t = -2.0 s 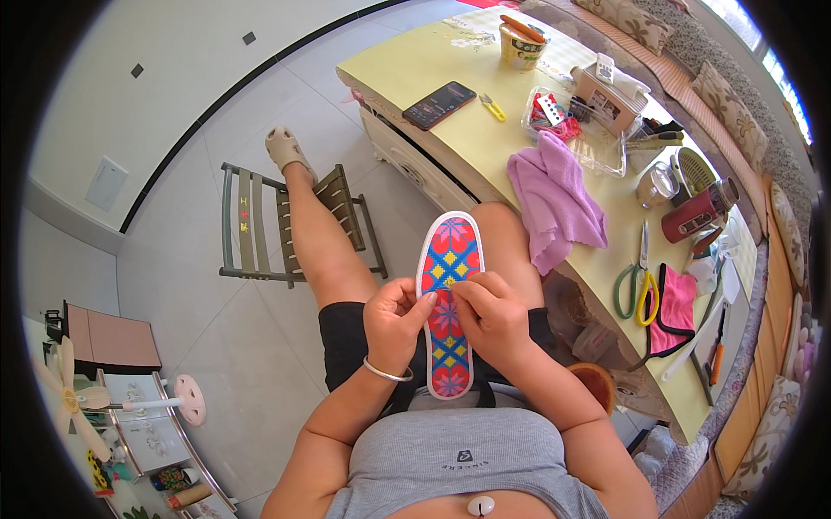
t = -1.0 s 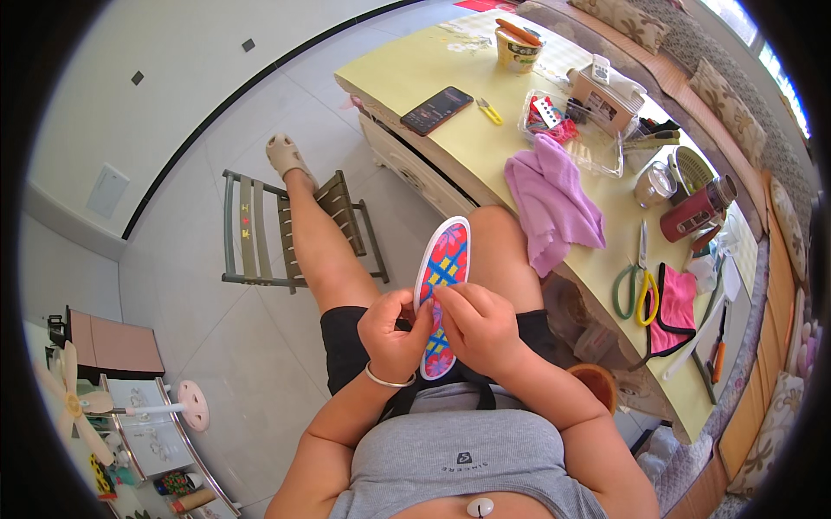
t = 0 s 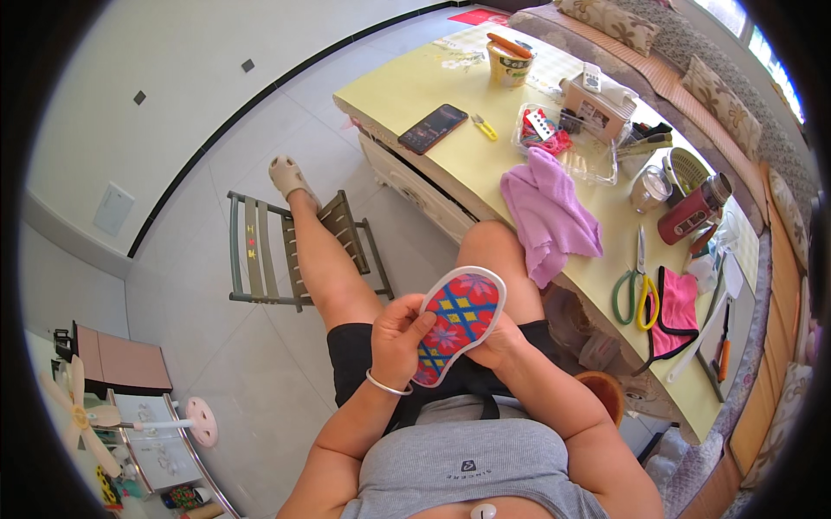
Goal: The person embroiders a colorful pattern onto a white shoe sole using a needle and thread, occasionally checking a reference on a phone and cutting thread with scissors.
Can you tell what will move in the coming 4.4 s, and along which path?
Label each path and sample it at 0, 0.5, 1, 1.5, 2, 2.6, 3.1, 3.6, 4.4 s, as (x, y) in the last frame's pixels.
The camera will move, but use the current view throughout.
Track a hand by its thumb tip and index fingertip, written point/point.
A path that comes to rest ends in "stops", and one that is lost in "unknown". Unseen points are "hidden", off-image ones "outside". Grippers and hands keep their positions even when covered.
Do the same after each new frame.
colorful embroidered insole: (453, 324) (451, 323) (451, 326) (442, 320) (405, 328) (402, 328) (439, 331) (451, 332) (450, 325)
left hand: (431, 314)/(430, 299) (432, 313)/(432, 298) (431, 314)/(430, 299) (422, 306)/(425, 294) (409, 297)/(436, 296) (401, 295)/(433, 297) (424, 307)/(433, 298) (435, 312)/(432, 304) (440, 315)/(443, 308)
right hand: (458, 299)/(442, 294) (463, 292)/(441, 290) (462, 292)/(442, 289) (470, 282)/(464, 282) (442, 309)/(438, 306) (436, 314)/(433, 312) (452, 309)/(446, 305) (461, 302)/(454, 283) (453, 314)/(452, 307)

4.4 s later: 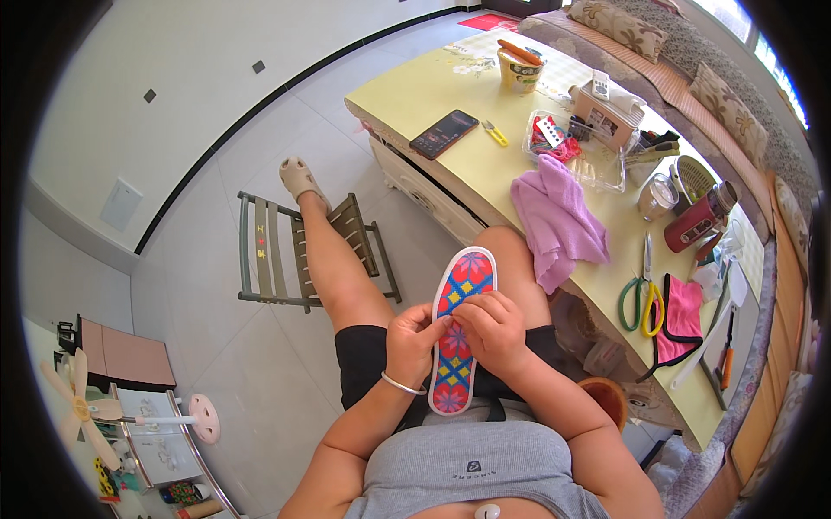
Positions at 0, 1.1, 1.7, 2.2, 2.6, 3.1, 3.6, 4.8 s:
colorful embroidered insole: (458, 328) (447, 322) (447, 322) (446, 321) (450, 319) (457, 324) (457, 326) (435, 331)
left hand: (448, 319)/(451, 311) (436, 311)/(433, 306) (438, 314)/(433, 309) (439, 315)/(429, 314) (439, 315)/(432, 310) (437, 315)/(436, 294) (440, 316)/(438, 296) (429, 308)/(447, 301)
right hand: (462, 318)/(461, 311) (465, 313)/(460, 307) (461, 318)/(459, 312) (451, 320)/(456, 318) (450, 315)/(457, 310) (459, 305)/(449, 300) (471, 297)/(452, 291) (465, 304)/(462, 302)

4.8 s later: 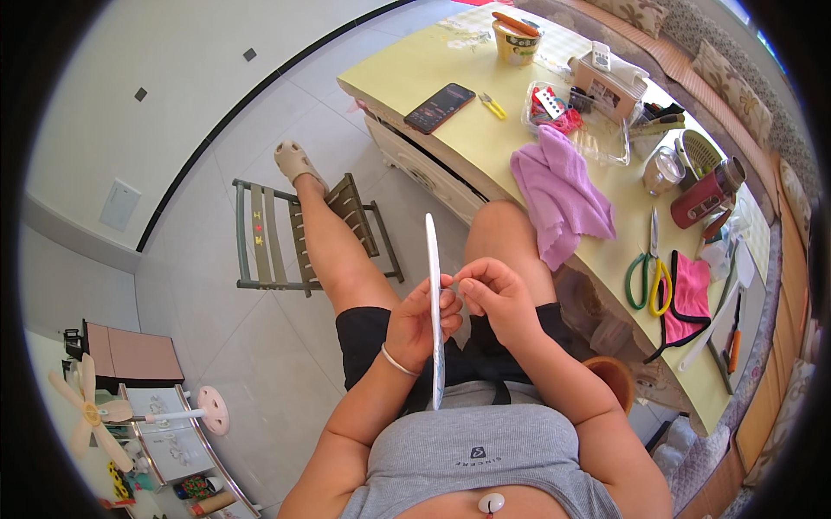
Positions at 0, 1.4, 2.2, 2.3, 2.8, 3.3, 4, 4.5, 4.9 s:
colorful embroidered insole: (435, 311) (452, 313) (449, 308) (450, 308) (428, 311) (407, 314) (406, 316) (456, 315) (445, 306)
sewing needle with thread: (449, 285) hidden (460, 281) (461, 281) (438, 290) (436, 299) (435, 298) (467, 275) (489, 259)
left hand: (428, 287)/(446, 280) (433, 290)/(435, 278) (435, 289)/(431, 283) (435, 290)/(432, 284) (423, 288)/(444, 272) (398, 281)/(436, 276) (399, 281)/(436, 277) (435, 295)/(433, 285) (431, 287)/(428, 283)
right hand: (465, 282)/(462, 280) (457, 293)/(452, 279) (474, 283)/(479, 278) (473, 284)/(477, 276) (448, 293)/(450, 291) (451, 300)/(457, 299) (447, 299)/(456, 299) (461, 291)/(453, 283) (485, 269)/(486, 262)

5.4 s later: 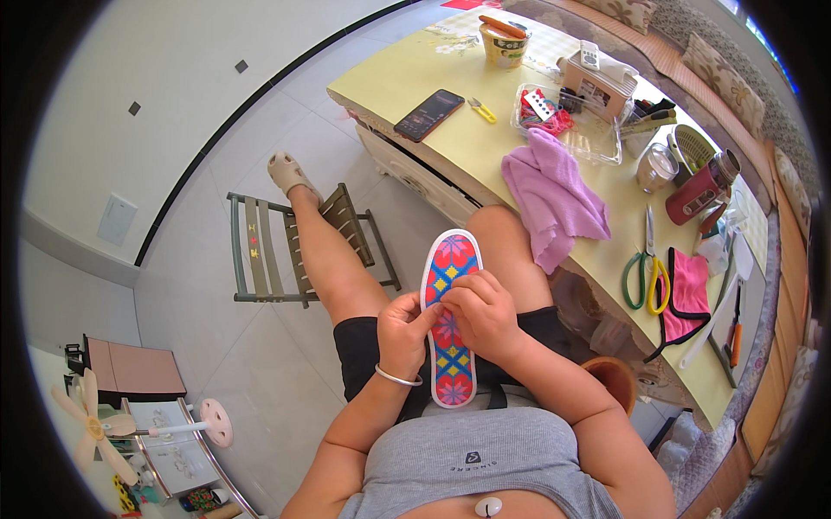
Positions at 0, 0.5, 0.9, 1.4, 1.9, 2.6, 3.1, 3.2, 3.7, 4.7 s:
sewing needle with thread: (476, 274) (469, 282) (462, 288) (443, 296) (443, 295) hidden hidden hidden hidden hidden
left hand: (439, 306)/(440, 299) (442, 307)/(443, 299) (440, 304)/(439, 299) (433, 301)/(432, 299) (433, 301)/(431, 298) (435, 306)/(425, 307) (438, 308)/(429, 305) (437, 308)/(429, 305) (428, 302)/(426, 286) (433, 302)/(432, 287)
right hand: (453, 302)/(452, 299) (453, 303)/(454, 300) (468, 287)/(468, 286) (464, 301)/(454, 293) (459, 310)/(454, 298) (448, 313)/(445, 304) (449, 308)/(445, 288) (447, 306)/(446, 288) (454, 293)/(448, 290) (460, 284)/(442, 283)

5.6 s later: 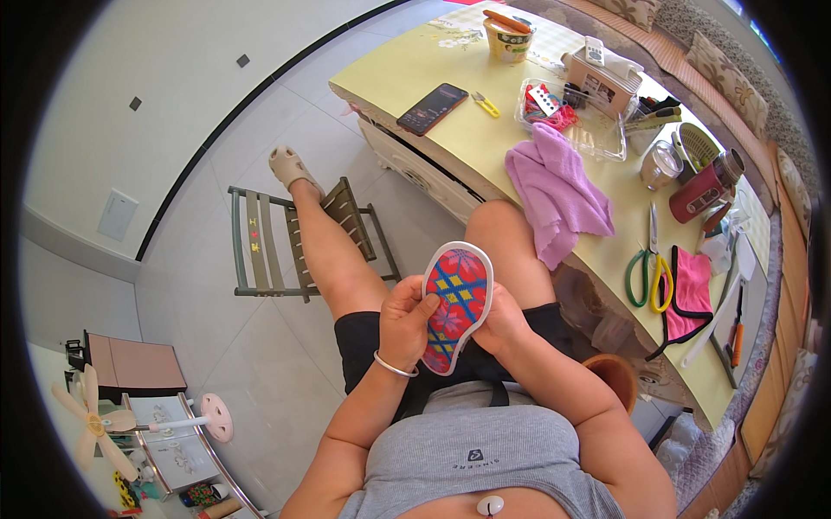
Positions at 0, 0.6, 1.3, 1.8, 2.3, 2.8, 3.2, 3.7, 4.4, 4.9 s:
colorful embroidered insole: (454, 308) (456, 314) (412, 319) (406, 323) (404, 323) (401, 325) (401, 326) (407, 322) (458, 321) (456, 319)
left hand: (436, 296)/(434, 280) (435, 295)/(436, 287) (413, 290)/(434, 284) (409, 288)/(429, 289) (415, 288)/(429, 291) (418, 291)/(430, 293) (417, 291)/(428, 295) (411, 291)/(430, 289) (436, 301)/(429, 297) (440, 303)/(436, 295)
right hand: (462, 279)/(450, 274) (463, 282)/(463, 270) (445, 305)/(438, 296) (442, 312)/(436, 305) (442, 321)/(436, 306) (441, 322)/(435, 307) (441, 313)/(433, 306) (444, 314)/(442, 309) (467, 298)/(460, 287) (466, 298)/(460, 274)

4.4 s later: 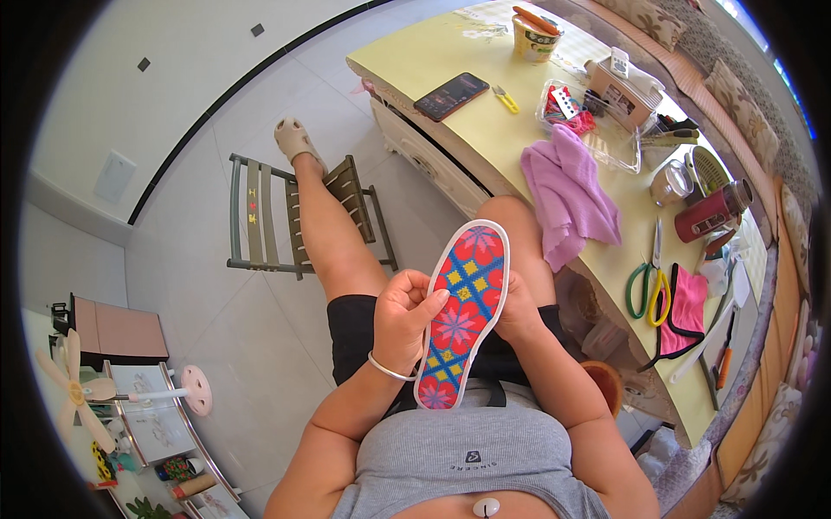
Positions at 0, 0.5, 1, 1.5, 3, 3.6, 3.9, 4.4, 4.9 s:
colorful embroidered insole: (461, 314) (459, 312) (448, 306) (453, 302) (449, 301) (450, 301) (449, 299) stops
sewing needle with thread: hidden hidden (496, 250) hidden (457, 283) (456, 283) (453, 286) hidden hidden
left hand: (441, 292)/(433, 287) (445, 294)/(441, 285) (440, 290)/(437, 279) (447, 293)/(445, 286) (440, 287)/(438, 283) (441, 289)/(439, 284) (445, 293)/(435, 290) (445, 293)/(437, 287) (439, 289)/(438, 266)
right hand: (472, 292)/(466, 279) (470, 292)/(466, 266) (500, 257)/(502, 243) (461, 290)/(462, 284) (474, 296)/(470, 280) (471, 298)/(469, 281) (468, 304)/(466, 288) (458, 296)/(460, 282) (463, 285)/(455, 280)

